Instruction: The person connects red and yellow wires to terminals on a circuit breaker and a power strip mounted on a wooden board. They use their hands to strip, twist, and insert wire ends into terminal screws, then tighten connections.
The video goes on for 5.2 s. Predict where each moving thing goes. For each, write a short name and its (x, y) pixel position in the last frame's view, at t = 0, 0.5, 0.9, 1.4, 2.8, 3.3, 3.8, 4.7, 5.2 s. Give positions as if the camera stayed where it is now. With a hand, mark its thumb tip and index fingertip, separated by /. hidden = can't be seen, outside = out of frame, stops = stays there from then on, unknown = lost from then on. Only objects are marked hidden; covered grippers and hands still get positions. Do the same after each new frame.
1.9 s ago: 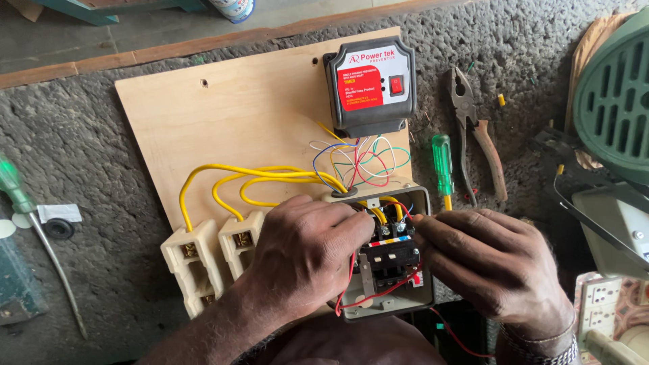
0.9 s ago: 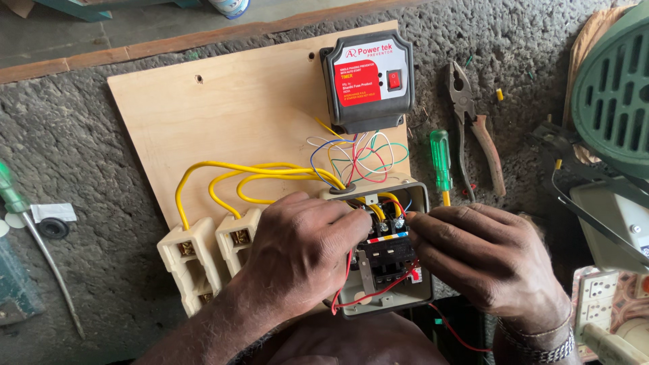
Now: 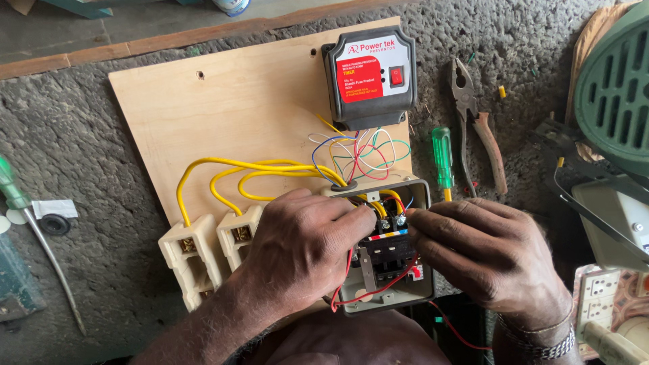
long red twin test wire: (375, 292) (376, 292) (377, 292) (376, 292) outside outside outside outside outside
left hand: (350, 234)/(356, 229) (349, 233)/(374, 220) (349, 233)/(367, 222) (350, 235)/(368, 224) unknown
right hand: (430, 259)/(416, 235) (430, 260)/(417, 236) (432, 255)/(417, 232) (426, 252)/(419, 237) outside unknown

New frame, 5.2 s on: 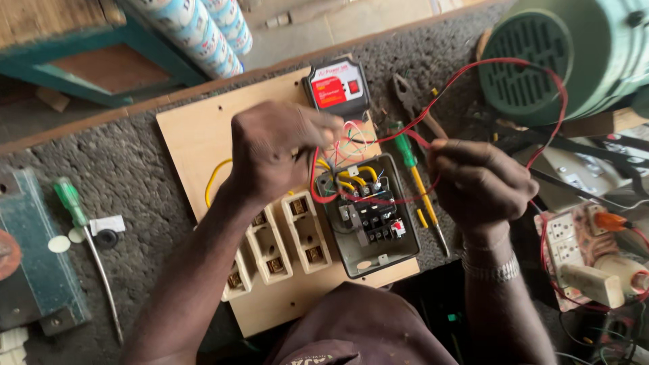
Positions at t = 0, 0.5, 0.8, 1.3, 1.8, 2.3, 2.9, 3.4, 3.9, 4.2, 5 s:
long red twin test wire: (418, 120) (412, 116) (412, 115) (409, 118) (409, 119) (405, 121) (387, 132) (369, 138) (373, 136) (391, 132) (414, 124)
left hand: (334, 134)/(321, 143) (335, 185)/(335, 183) (338, 182)/(340, 181) (365, 188)/(394, 183) (359, 199)/(377, 201) (357, 192)/(348, 193) (355, 190)/(356, 191) (354, 190)/(348, 191) (353, 189)/(348, 191) (350, 190)/(339, 191) (354, 189)/(349, 186)
right hand: (433, 149)/(442, 166) (409, 205)/(414, 205) (412, 200)/(416, 201) (393, 196)/(396, 188) (383, 190)/(380, 177) (379, 181)/(374, 171) (402, 102)/(386, 62) (375, 94)/(352, 50) (382, 94)/(357, 48) (417, 135)/(405, 128) (368, 288)/(365, 235)

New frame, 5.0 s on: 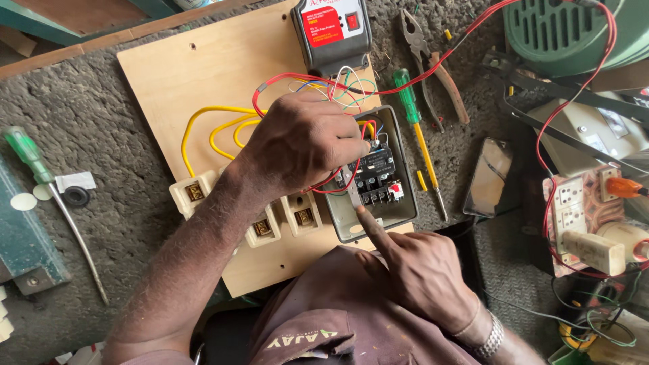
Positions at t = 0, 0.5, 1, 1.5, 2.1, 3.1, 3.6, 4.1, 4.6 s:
long red twin test wire: (424, 77) (422, 78) (422, 78) (425, 79) (425, 80) (421, 79) (423, 76) (364, 92) (358, 95)
left hand: (351, 153)/(346, 150) (351, 152)/(350, 149) (352, 151)/(358, 147) (355, 164)/(351, 162) (358, 153)/(359, 155) (355, 152)/(359, 151) (351, 152)/(357, 151) (347, 152)/(344, 152) (346, 151)/(341, 151)
right hand: (363, 258)/(362, 203) (352, 255)/(359, 201) (354, 255)/(358, 203) (356, 255)/(357, 202) (356, 255)/(357, 202) (359, 257)/(357, 204) (380, 249)/(375, 207) (367, 40)/(343, 16) (376, 53)/(350, 15)

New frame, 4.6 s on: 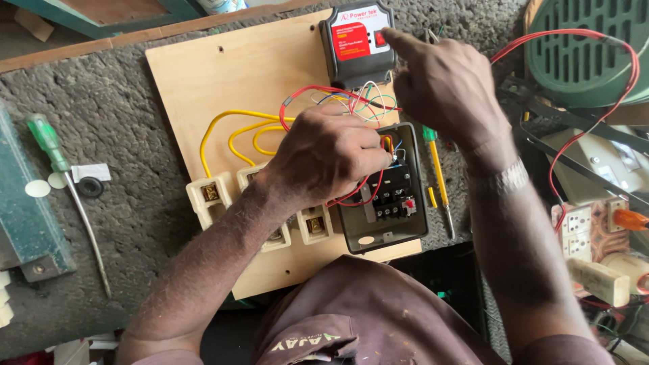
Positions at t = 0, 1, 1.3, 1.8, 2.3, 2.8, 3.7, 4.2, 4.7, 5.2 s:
long red twin test wire: (393, 108) (452, 98) stops
left hand: (377, 162)/(372, 162) (367, 171)/(369, 169) (371, 180)/(370, 181) (365, 174)/(361, 173) (370, 165)/(372, 168) (374, 161)/(373, 164) (371, 165)/(369, 170) stops
right hand: (409, 67)/(387, 28) (422, 189)/(416, 175) (423, 193)/(416, 181) (425, 194)/(418, 182) stops

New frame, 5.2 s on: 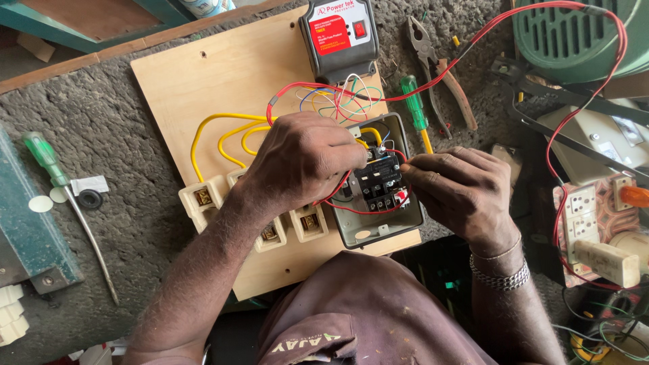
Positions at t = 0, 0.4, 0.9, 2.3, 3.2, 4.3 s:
right hand: (410, 184)/(403, 170) (407, 180)/(402, 168) (408, 182)/(400, 170) (407, 188)/(398, 173) (390, 201)/(374, 183) (399, 191)/(385, 176)

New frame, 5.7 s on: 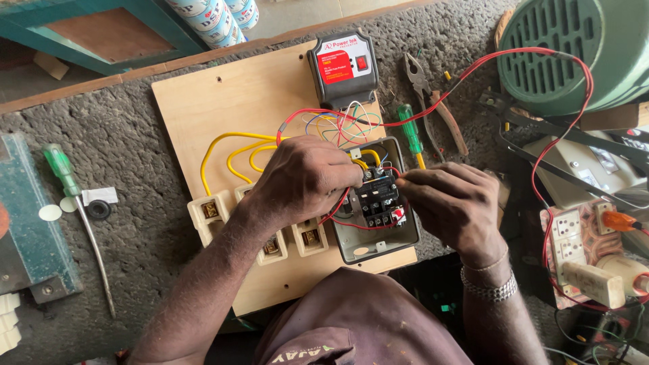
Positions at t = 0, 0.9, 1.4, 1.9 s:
right hand: (402, 192)/(399, 183) (400, 193)/(391, 182) (398, 189)/(387, 177) (416, 212)/(412, 200)

